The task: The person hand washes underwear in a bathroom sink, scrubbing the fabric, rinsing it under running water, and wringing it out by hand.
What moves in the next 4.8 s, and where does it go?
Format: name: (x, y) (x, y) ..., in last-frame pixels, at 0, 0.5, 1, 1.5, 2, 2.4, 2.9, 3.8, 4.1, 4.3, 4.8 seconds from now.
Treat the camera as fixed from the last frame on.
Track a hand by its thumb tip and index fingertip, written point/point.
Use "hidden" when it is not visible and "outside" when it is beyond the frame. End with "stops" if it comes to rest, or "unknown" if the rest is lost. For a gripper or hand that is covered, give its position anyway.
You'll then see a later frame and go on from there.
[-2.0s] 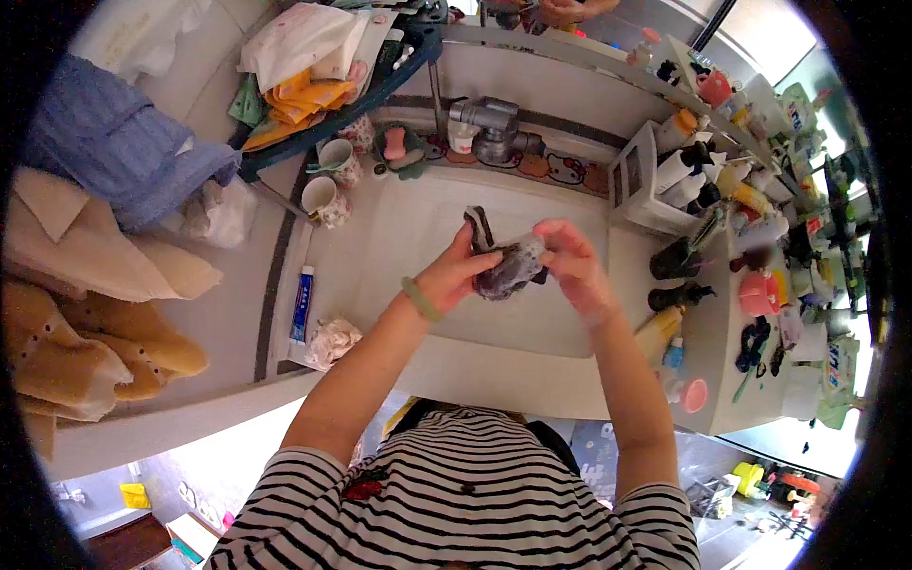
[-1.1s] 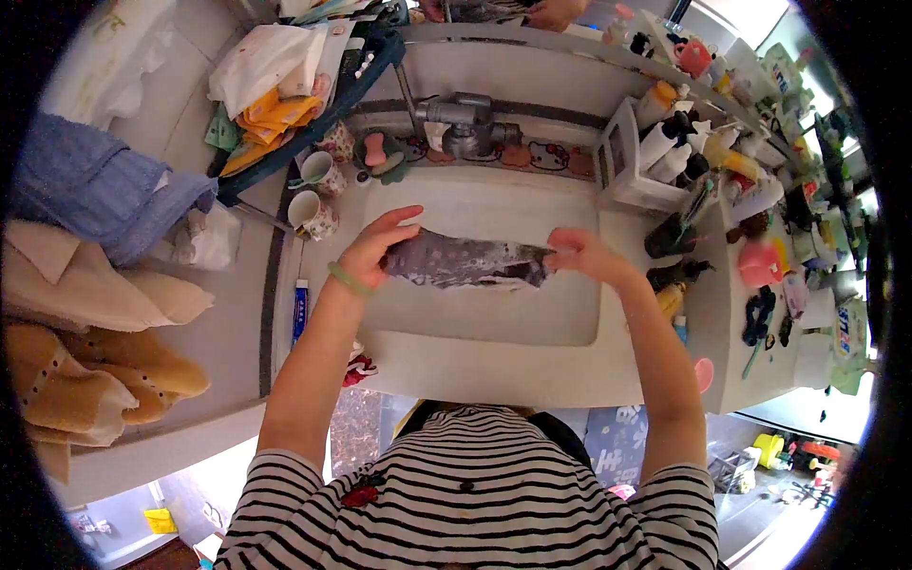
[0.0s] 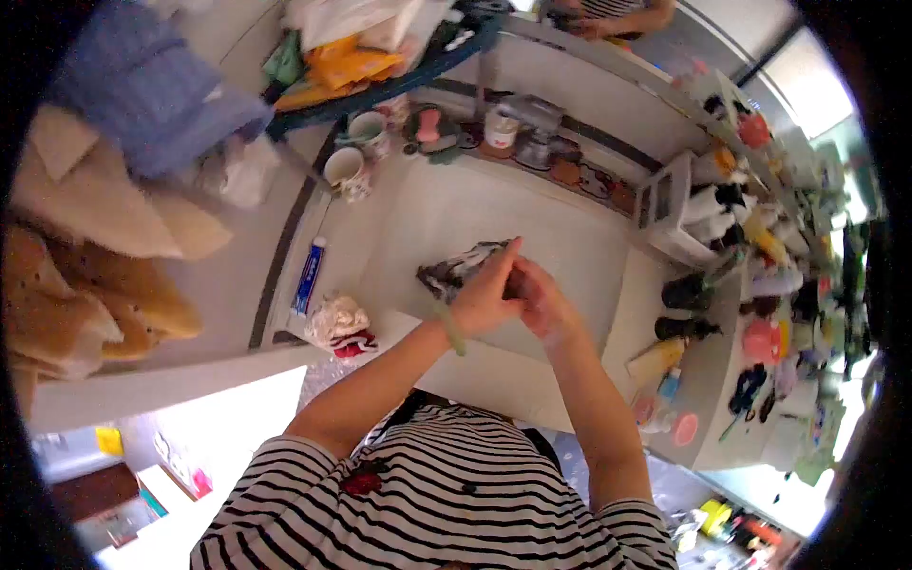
gray underwear with white trim: (463, 272) (552, 232) (503, 216) (508, 245) (523, 239) (521, 270) (480, 281) (466, 285) (447, 278) (451, 272) (521, 264)
left hand: (504, 275)/(506, 220) (522, 206)/(524, 158) (444, 139)/(450, 108) (406, 165)/(396, 161) (427, 191)/(421, 203) (431, 239)/(426, 238) (513, 247)/(523, 243) (449, 191)/(487, 196) (454, 175)/(503, 193) (459, 193)/(490, 201) (504, 262)/(500, 243)
right hand: (500, 240)/(480, 239) (530, 242)/(538, 215) (562, 233)/(556, 215) (601, 252)/(595, 239) (610, 199)/(603, 194) (555, 194)/(551, 194) (474, 267)/(470, 248) (513, 257)/(512, 241) (499, 258)/(483, 239) (511, 262)/(501, 247) (525, 229)/(523, 219)

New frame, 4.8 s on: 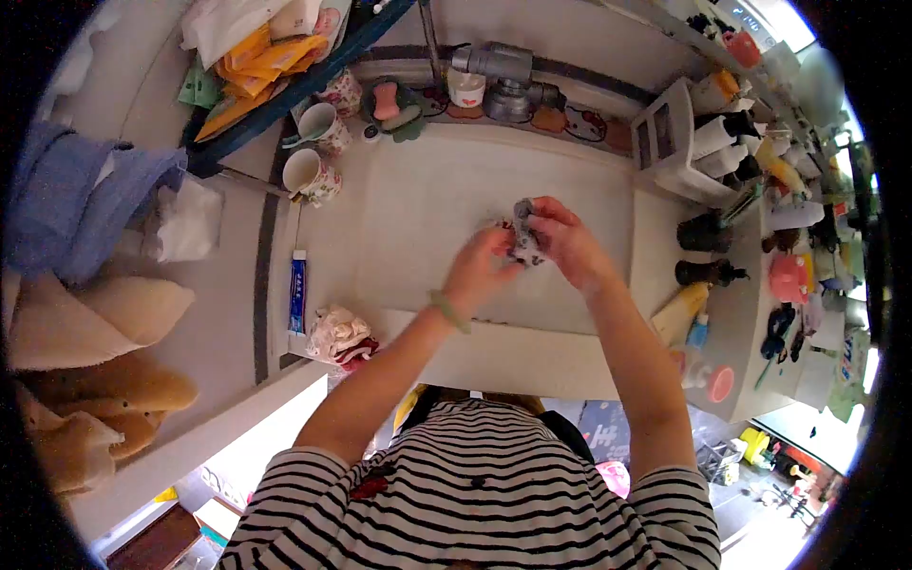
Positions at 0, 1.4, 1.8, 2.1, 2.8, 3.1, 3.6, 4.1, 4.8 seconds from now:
gray underwear with white trim: (524, 237) (508, 243) (499, 240) (507, 266) (496, 250) (489, 229) (519, 244) (498, 255) (497, 260)
left hand: (505, 238)/(497, 217) (457, 190)/(458, 196) (457, 161)/(462, 164) (444, 206)/(440, 199) (458, 191)/(476, 190) (459, 178)/(480, 181) (473, 189)/(489, 191) (457, 185)/(453, 188) (468, 181)/(484, 188)
right hand: (522, 197)/(517, 186) (531, 212)/(527, 211) (496, 177)/(505, 172) (501, 176)/(500, 175) (468, 191)/(473, 186) (473, 186)/(475, 184) (482, 177)/(483, 180) (489, 195)/(492, 193) (468, 185)/(471, 184)

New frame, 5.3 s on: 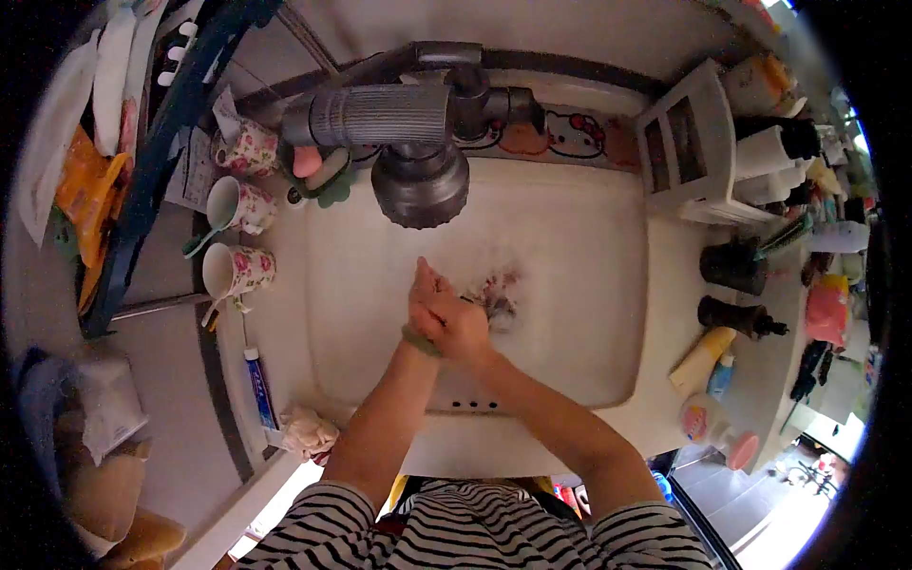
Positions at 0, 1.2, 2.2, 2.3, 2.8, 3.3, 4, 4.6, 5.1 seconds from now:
gray underwear with white trim: (489, 302) (480, 298) (479, 311) (499, 296) (477, 307) (477, 293) (471, 311) (484, 320) (470, 290)
left hand: (414, 254)/(434, 255) (412, 238)/(416, 237) (437, 240)/(455, 248) (437, 239)/(458, 243) (423, 229)/(424, 225) (418, 241)/(424, 240) (424, 247)/(453, 238) (445, 252)/(473, 254) (420, 244)/(420, 246)
right hand: (411, 278)/(416, 273) (468, 228)/(474, 212) (437, 230)/(446, 237) (450, 228)/(459, 236) (462, 222)/(468, 209) (466, 239)/(468, 229) (431, 244)/(436, 234) (450, 229)/(454, 228) (472, 237)/(468, 232)

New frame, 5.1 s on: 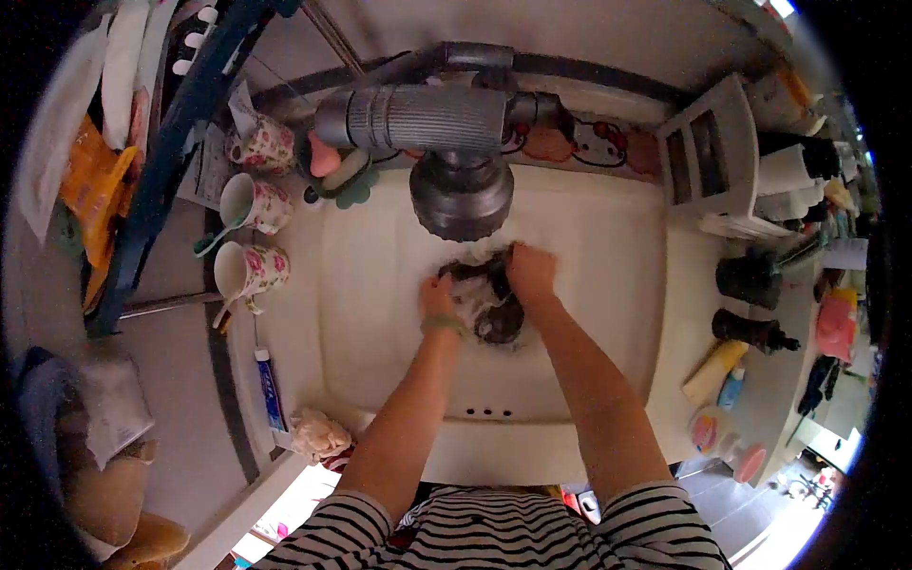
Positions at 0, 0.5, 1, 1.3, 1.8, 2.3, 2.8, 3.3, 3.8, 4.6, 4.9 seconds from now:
gray underwear with white trim: (486, 296) (488, 323) (480, 329) (498, 249) (463, 277) (478, 287) (487, 296) (471, 328) (476, 257) (493, 293) (483, 309)
left hand: (437, 249)/(437, 250) (449, 244)/(468, 244) (444, 263)/(462, 260) (455, 204)/(463, 210) (424, 226)/(423, 216) (455, 234)/(488, 236) (455, 240)/(476, 256) (445, 248)/(446, 252) (439, 240)/(427, 225) (470, 244)/(485, 245) (476, 267)/(488, 268)
right hand: (489, 243)/(486, 238) (428, 282)/(434, 274) (449, 225)/(455, 245) (530, 172)/(519, 180) (489, 254)/(485, 242) (450, 270)/(460, 261) (473, 226)/(479, 225) (470, 299)/(463, 296) (498, 262)/(498, 242) (481, 235)/(485, 237) (460, 242)/(469, 252)

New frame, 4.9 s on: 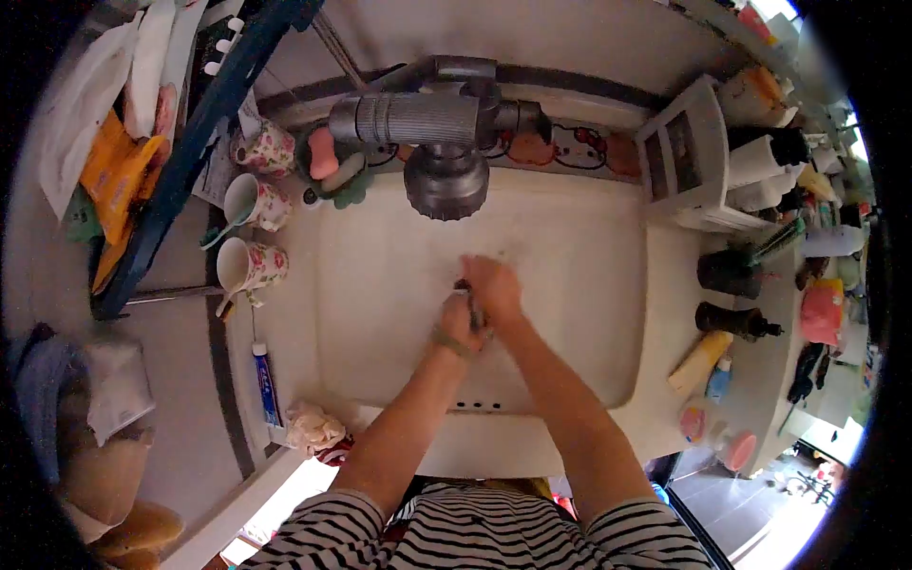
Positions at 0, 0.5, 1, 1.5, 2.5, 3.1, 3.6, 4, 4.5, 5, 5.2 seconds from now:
gray underwear with white trim: (472, 305) (471, 273) (466, 277) (453, 285) (462, 269) (469, 302) (475, 312) (485, 288) (474, 266) (466, 289) (478, 294)
left hand: (464, 266)/(476, 266) (437, 226)/(455, 231) (436, 229)/(445, 227) (436, 248)/(454, 245) (417, 226)/(433, 230) (441, 238)/(463, 243) (443, 251)/(463, 252) (448, 237)/(467, 247) (425, 232)/(447, 233) (448, 241)/(467, 242) (454, 249)/(472, 248)
right hand: (449, 241)/(458, 251) (473, 218)/(474, 214) (462, 255)/(453, 242) (429, 281)/(434, 272) (477, 216)/(481, 214) (448, 293)/(442, 290) (444, 256)/(452, 259) (470, 234)/(472, 230) (477, 235)/(479, 225) (440, 265)/(447, 258) (455, 232)/(461, 239)

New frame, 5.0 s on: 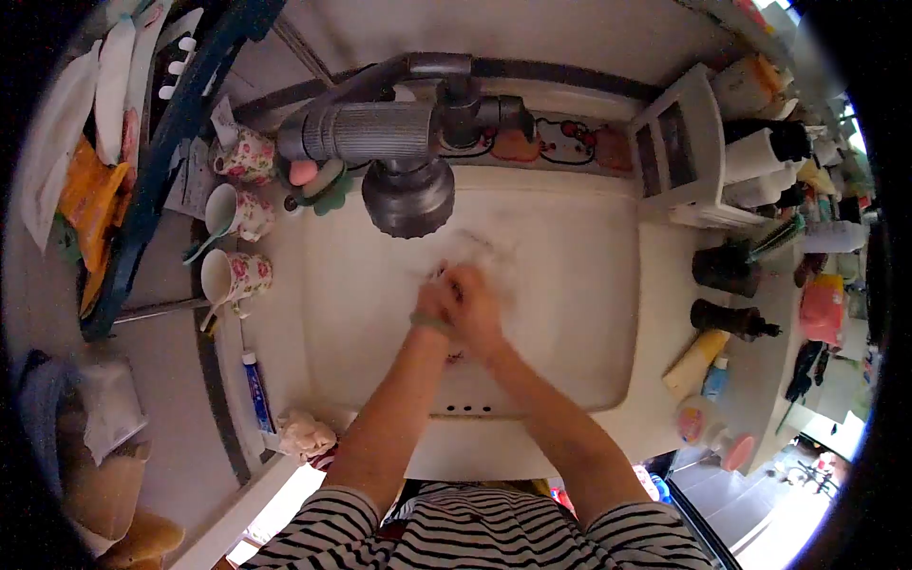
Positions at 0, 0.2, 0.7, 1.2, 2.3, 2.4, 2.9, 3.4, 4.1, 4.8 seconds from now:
gray underwear with white trim: (455, 291) (467, 295) (458, 266) (466, 293) (455, 311) (470, 314) (512, 317) (520, 303) (530, 276) (478, 284)
left hand: (435, 242)/(454, 242) (442, 249)/(460, 248) (410, 243)/(424, 245) (439, 240)/(458, 247) (430, 253)/(444, 256) (451, 265)/(460, 274) (506, 307)/(502, 284) (528, 313)/(521, 312) (522, 297)/(518, 297) (439, 296)/(437, 299)
right hand: (426, 268)/(433, 260) (441, 233)/(448, 239) (465, 243)/(462, 229) (445, 239)/(454, 234) (442, 320)/(433, 287) (464, 304)/(459, 276) (459, 271)/(454, 255) (467, 316)/(453, 287) (469, 246)/(474, 252) (454, 280)/(446, 267)

